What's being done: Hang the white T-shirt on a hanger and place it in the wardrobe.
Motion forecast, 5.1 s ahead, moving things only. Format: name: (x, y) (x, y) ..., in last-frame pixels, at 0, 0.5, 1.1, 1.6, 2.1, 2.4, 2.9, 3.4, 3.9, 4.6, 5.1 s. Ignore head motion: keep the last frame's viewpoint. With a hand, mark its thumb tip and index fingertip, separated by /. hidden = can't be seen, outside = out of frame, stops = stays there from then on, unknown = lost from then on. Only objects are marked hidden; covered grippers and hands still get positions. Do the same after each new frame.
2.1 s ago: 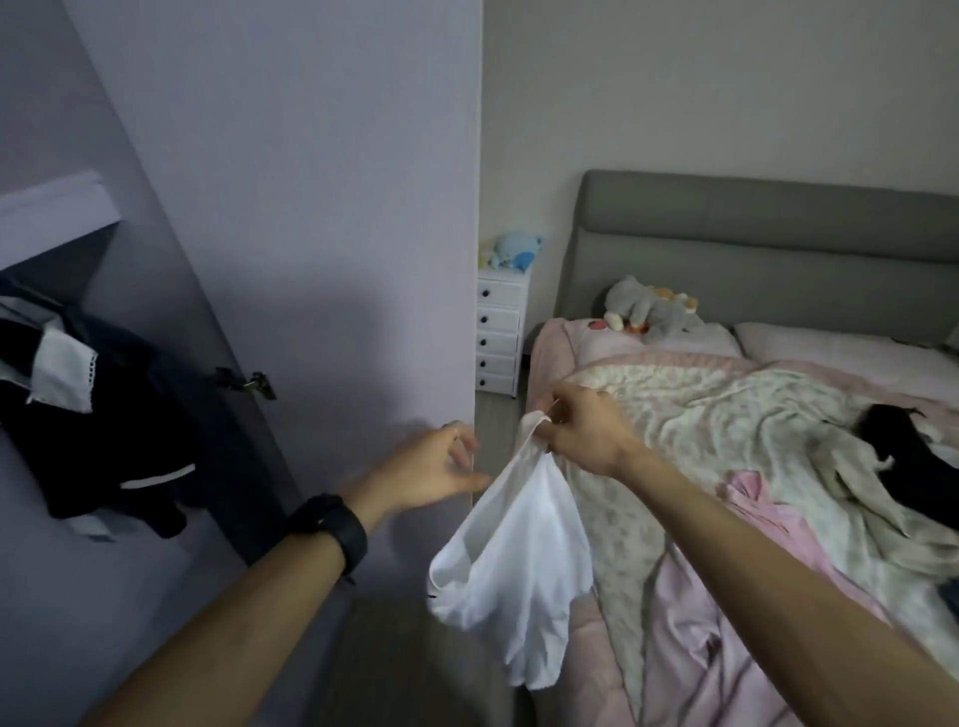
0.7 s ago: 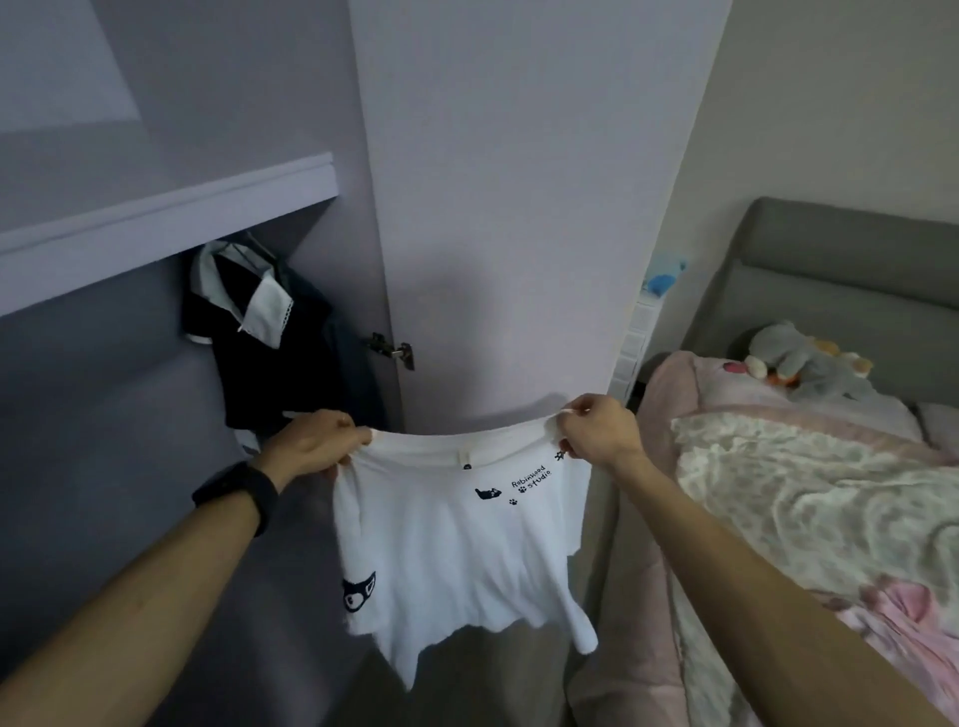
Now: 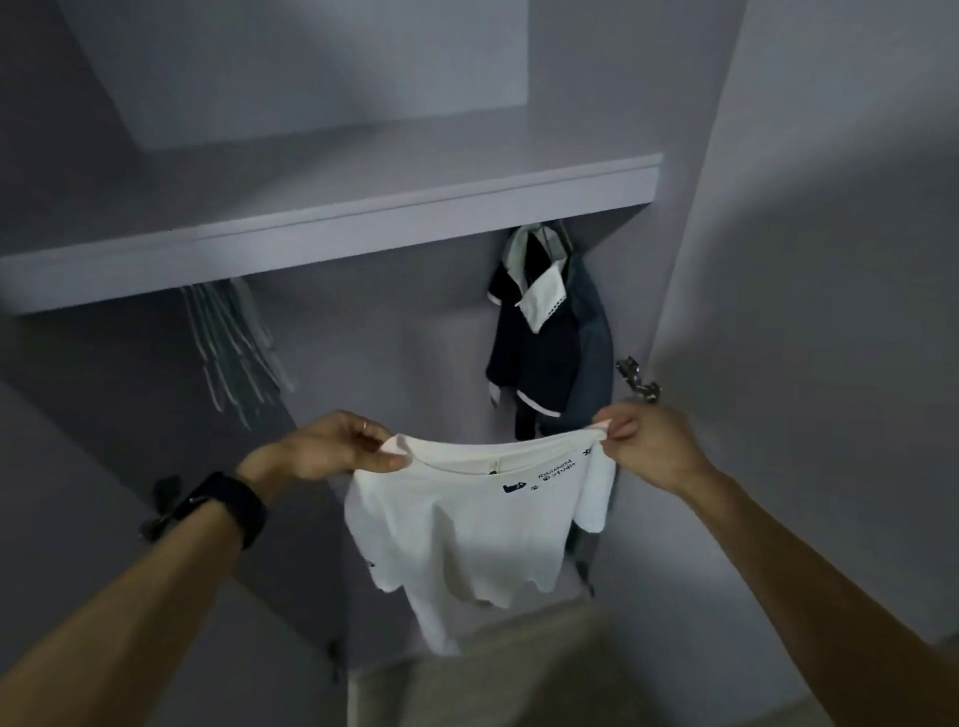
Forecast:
white printed T-shirt: (472, 525) (382, 520) (329, 552) (283, 554) (128, 619) (136, 618) (134, 624) (148, 629) (341, 588) (439, 565) (468, 561)
white wire hanger: hidden hidden hidden hidden (252, 331) (249, 325) (242, 318) (298, 348) (347, 404) (462, 447) (501, 431)
left hand: (405, 464)/(404, 461) (255, 424)/(258, 442) (316, 441)/(324, 449) (190, 449)/(184, 455) outside outside outside (20, 509)/(13, 504) (329, 464)/(299, 400) (424, 487)/(441, 463) (457, 451)/(444, 446)
right hand: (611, 449)/(595, 436) (487, 406)/(503, 409) (323, 438)/(316, 436) (270, 435)/(267, 433) (271, 368)/(295, 349) (276, 375)/(288, 378) (261, 328)/(284, 345) (351, 362)/(362, 413) (449, 442)/(492, 481) (494, 479)/(519, 483) (464, 472)/(466, 422)

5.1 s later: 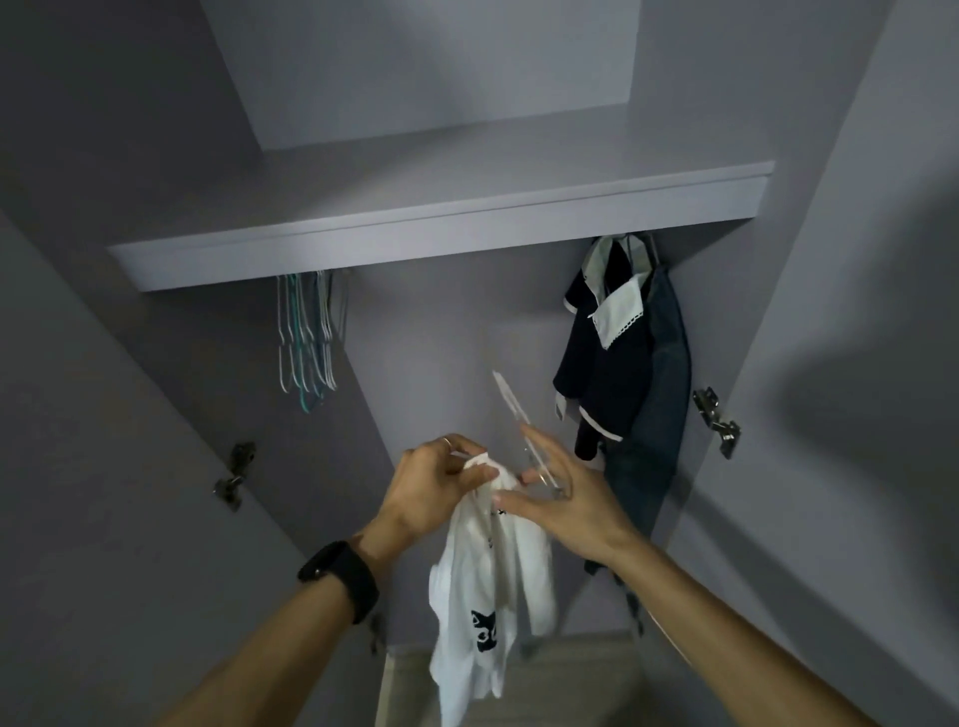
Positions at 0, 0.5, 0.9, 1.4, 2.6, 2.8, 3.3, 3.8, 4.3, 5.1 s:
white printed T-shirt: (487, 585) (509, 554) (492, 558) (510, 568) (592, 553) (586, 564) (485, 544) (450, 472) (511, 498) (465, 477)
white wire hanger: (539, 457) (586, 412) (593, 428) (601, 439) (608, 469) (643, 472) (659, 463) (596, 360) (553, 297) (580, 403)
left hand: (495, 468)/(483, 461) (406, 487)/(397, 488) (456, 517)/(442, 530) (410, 516)/(408, 527) (548, 510)/(548, 500) (522, 552)/(520, 546) (479, 418)/(480, 427) (468, 346)/(468, 353) (486, 312)/(481, 330) (368, 306)/(371, 316)
right hand: (495, 493)/(508, 441) (597, 419)/(587, 416) (599, 430)/(589, 424) (606, 441)/(598, 441) (611, 456)/(594, 446) (635, 443)/(626, 431) (634, 446)/(640, 441) (636, 360)/(644, 396) (589, 311)/(599, 326) (571, 381)/(586, 404)

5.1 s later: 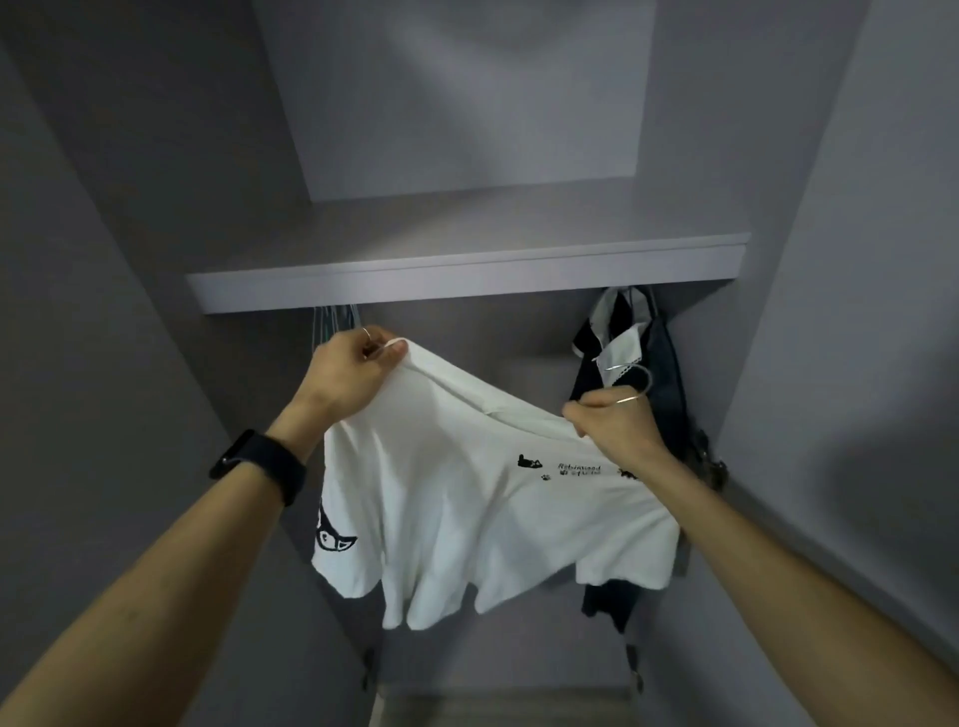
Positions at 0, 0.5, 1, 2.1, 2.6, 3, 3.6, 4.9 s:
white printed T-shirt: (472, 495) (491, 545) (455, 572) (466, 550) (488, 589) (505, 599) (563, 513) (583, 417)
white wire hanger: (577, 435) (487, 395) (456, 441) (477, 453) (490, 484) (506, 488) (557, 379) (610, 322)
left hand: (400, 340)/(402, 349) (459, 403)/(449, 396) (464, 404)/(449, 430) (479, 427)/(463, 447) (493, 462)/(469, 479) (512, 467)/(502, 482) (504, 300)/(488, 252) (502, 301)/(487, 260)
right hand: (571, 416)/(583, 437) (462, 358)/(477, 392) (549, 450)/(547, 479) (563, 475)/(560, 466) (568, 513)/(562, 518) (575, 517)/(587, 518) (564, 406)/(580, 417) (607, 359)/(627, 358)

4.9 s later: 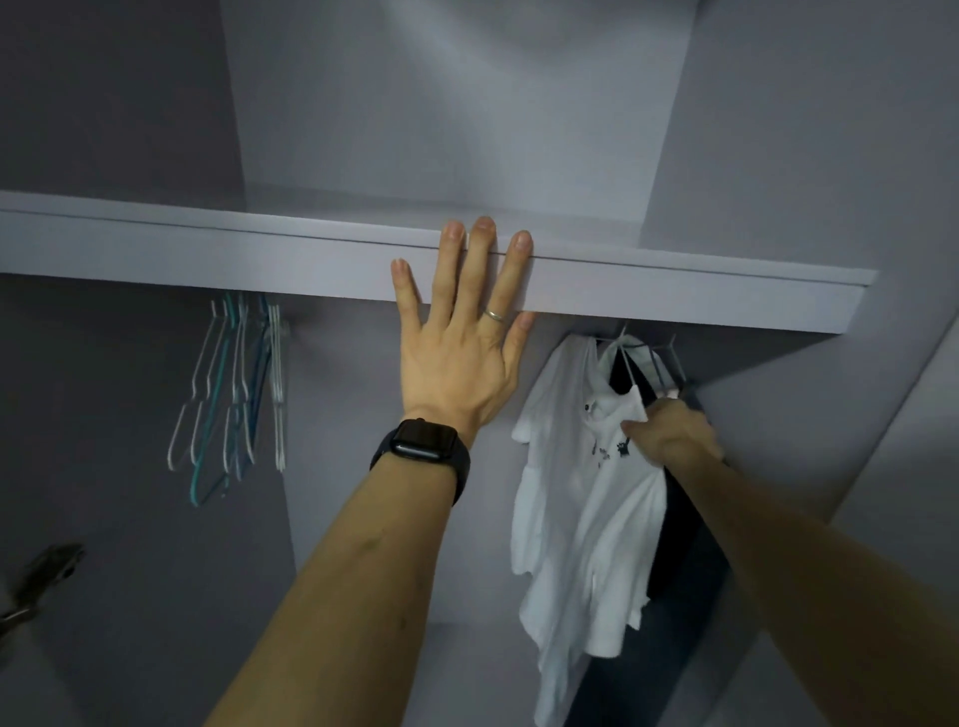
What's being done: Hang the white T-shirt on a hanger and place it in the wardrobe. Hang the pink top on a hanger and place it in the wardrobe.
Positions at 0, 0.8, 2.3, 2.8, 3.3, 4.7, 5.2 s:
white printed T-shirt: (587, 502) (601, 468) stops
white wire hanger: (629, 375) (675, 339) hidden hidden hidden hidden hidden
left hand: (518, 311)/(508, 239) (601, 646)/(597, 556) unknown
right hand: (627, 424)/(649, 425) outside/(725, 697) unknown

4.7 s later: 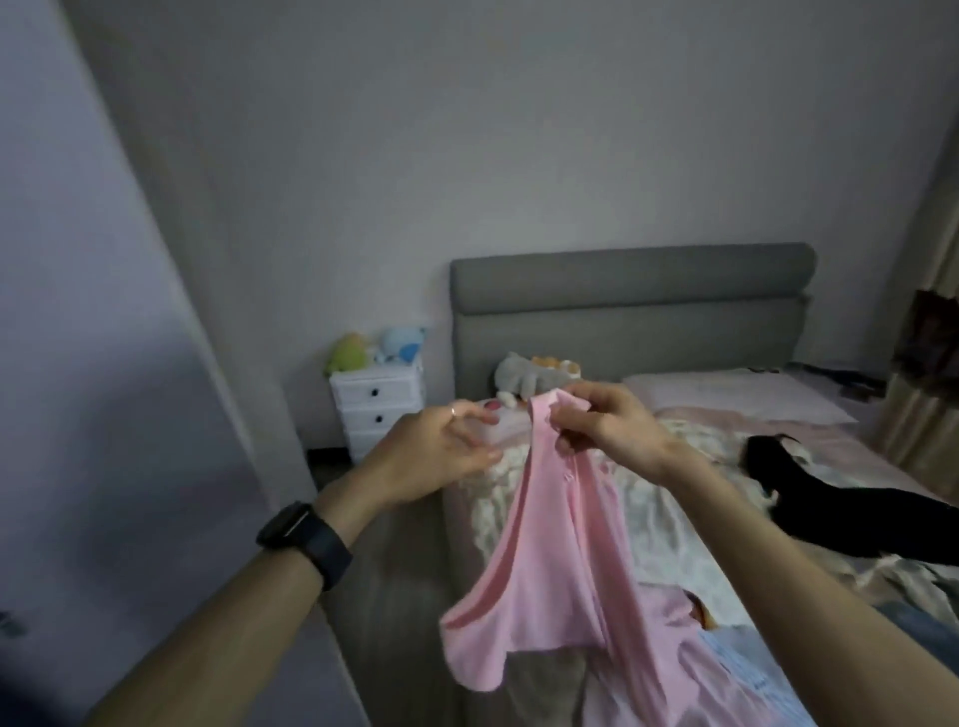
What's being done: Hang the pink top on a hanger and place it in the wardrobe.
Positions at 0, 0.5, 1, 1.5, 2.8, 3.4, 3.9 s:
pink sleeveless top: (562, 555) (323, 649) outside outside outside outside outside
left hand: (508, 458)/(505, 429) (256, 441)/(227, 454) outside unknown
right hand: (552, 415)/(562, 427) (276, 468)/(285, 467) outside outside outside unknown

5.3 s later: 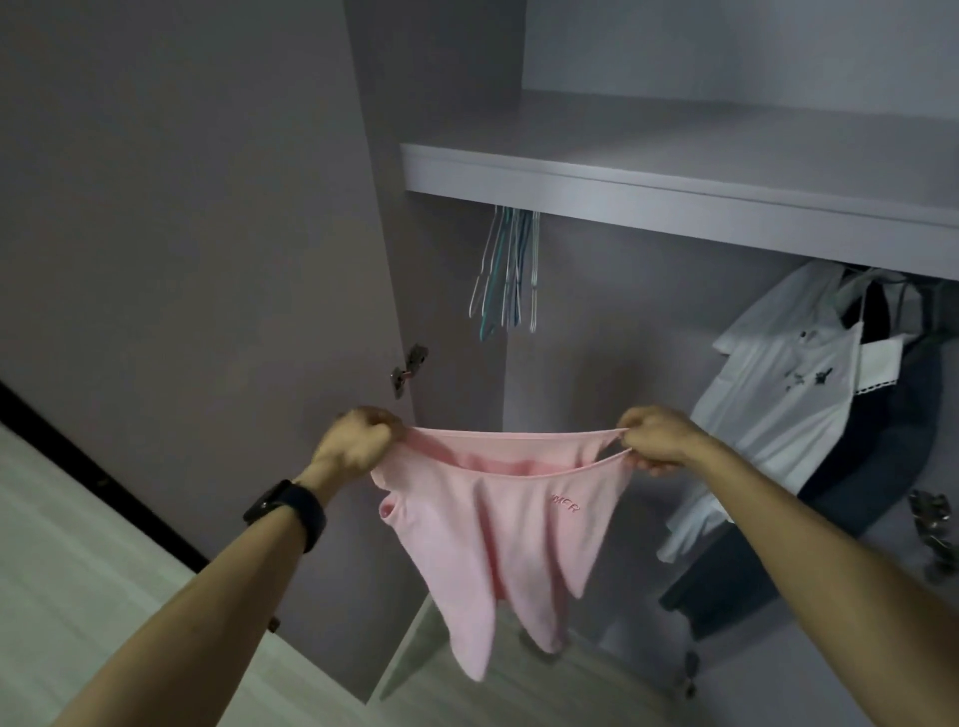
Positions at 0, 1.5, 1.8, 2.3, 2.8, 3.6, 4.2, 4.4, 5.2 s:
pink sleeveless top: (502, 525) (451, 473) (398, 424) (391, 445) (381, 443) (428, 481) (512, 599) (514, 604) (517, 515)
white wire hanger: hidden (528, 270) (528, 270) (508, 275) (509, 260) (591, 370) (558, 469) (560, 501) (563, 480)
left hand: (398, 431)/(403, 442) (427, 353)/(417, 354) (357, 311)/(356, 306) (349, 302)/(342, 288) (353, 309)/(352, 292) (439, 374)/(437, 362) (492, 474)/(506, 472) (494, 478)/(512, 482) (550, 454)/(544, 426)
right hand: (631, 443)/(618, 447) (509, 368)/(509, 365) (535, 299)/(549, 300) (506, 285)/(509, 309) (510, 282)/(505, 296) (634, 427)/(662, 477) (611, 553)/(612, 533) (606, 498)/(607, 509) (553, 461)/(557, 464)

